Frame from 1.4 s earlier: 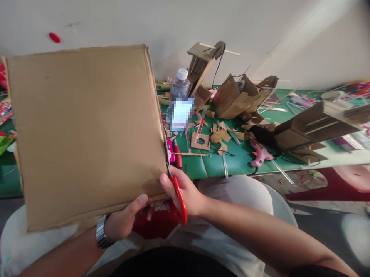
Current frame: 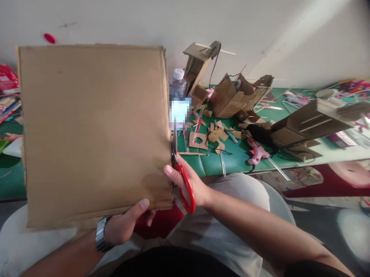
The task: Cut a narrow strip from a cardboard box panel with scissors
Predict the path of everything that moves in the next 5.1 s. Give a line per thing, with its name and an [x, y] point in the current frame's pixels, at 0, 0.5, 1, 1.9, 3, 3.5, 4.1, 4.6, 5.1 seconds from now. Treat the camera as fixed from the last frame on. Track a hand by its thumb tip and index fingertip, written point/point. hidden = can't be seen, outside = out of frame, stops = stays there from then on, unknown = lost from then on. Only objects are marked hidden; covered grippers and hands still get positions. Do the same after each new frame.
large square cardboard panel: [96, 134] [93, 134] [90, 134] [86, 133] hidden [97, 135] [100, 136] [99, 141] [103, 142]
red-handled scissors: [177, 165] [170, 169] [169, 170] [171, 174] [176, 169] [178, 167] [181, 164] [182, 164] [186, 162]
left hand: [146, 197]/[147, 221] [145, 191]/[146, 210] unknown
right hand: [162, 165]/[152, 155] [154, 179]/[149, 168] [151, 178]/[151, 171] [156, 174]/[150, 177] [162, 165]/[155, 172] [163, 162]/[160, 171] [168, 159]/[162, 167] [169, 159]/[173, 172] [173, 155]/[175, 168]

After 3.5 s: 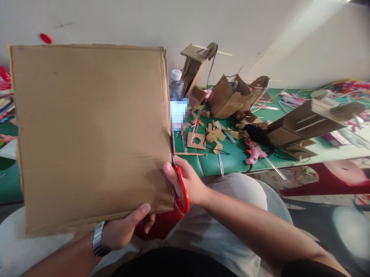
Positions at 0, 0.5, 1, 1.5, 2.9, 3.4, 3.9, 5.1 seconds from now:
large square cardboard panel: [94, 135] [98, 136] [97, 141] [100, 142] [103, 144] [110, 147] [117, 149] [111, 148]
red-handled scissors: [176, 167] [179, 164] [181, 163] [185, 161] [191, 155] [192, 156] [205, 145] [195, 151]
left hand: [147, 200]/[147, 229] [148, 203]/[149, 229] [152, 207]/[148, 235] [159, 211]/[148, 238] [162, 214]/[154, 237] unknown
right hand: [161, 162]/[159, 172] [166, 159]/[160, 167] [167, 159]/[172, 172] [171, 155]/[174, 168] [177, 150]/[166, 148] [178, 149]/[181, 162] [188, 139]/[175, 135] [178, 147]/[175, 155]

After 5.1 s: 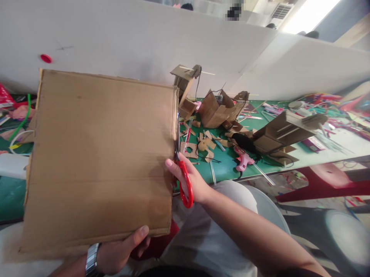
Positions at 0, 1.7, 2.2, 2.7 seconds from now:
right hand: [164, 158]/[163, 165] [167, 160]/[160, 159] [174, 155]/[168, 164] [174, 156]/[176, 168]

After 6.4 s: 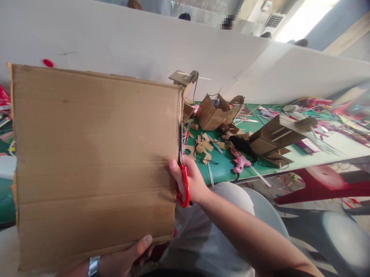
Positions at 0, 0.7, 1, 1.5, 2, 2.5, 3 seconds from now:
large square cardboard panel: [97, 165] [97, 164] [96, 163] [100, 163] [113, 165] [115, 171] [118, 170]
red-handled scissors: [182, 165] [188, 158] [189, 157] [190, 158] [195, 152] [200, 148] [210, 145]
left hand: [153, 230]/[141, 259] [150, 231]/[142, 259] [151, 231]/[141, 258] [152, 235]/[142, 260] [148, 244]/[142, 265] [146, 235]/[139, 264] [145, 242]/[136, 266]
right hand: [167, 159]/[174, 171] [176, 153]/[169, 155] [177, 150]/[181, 165] [177, 152]/[180, 165] unknown

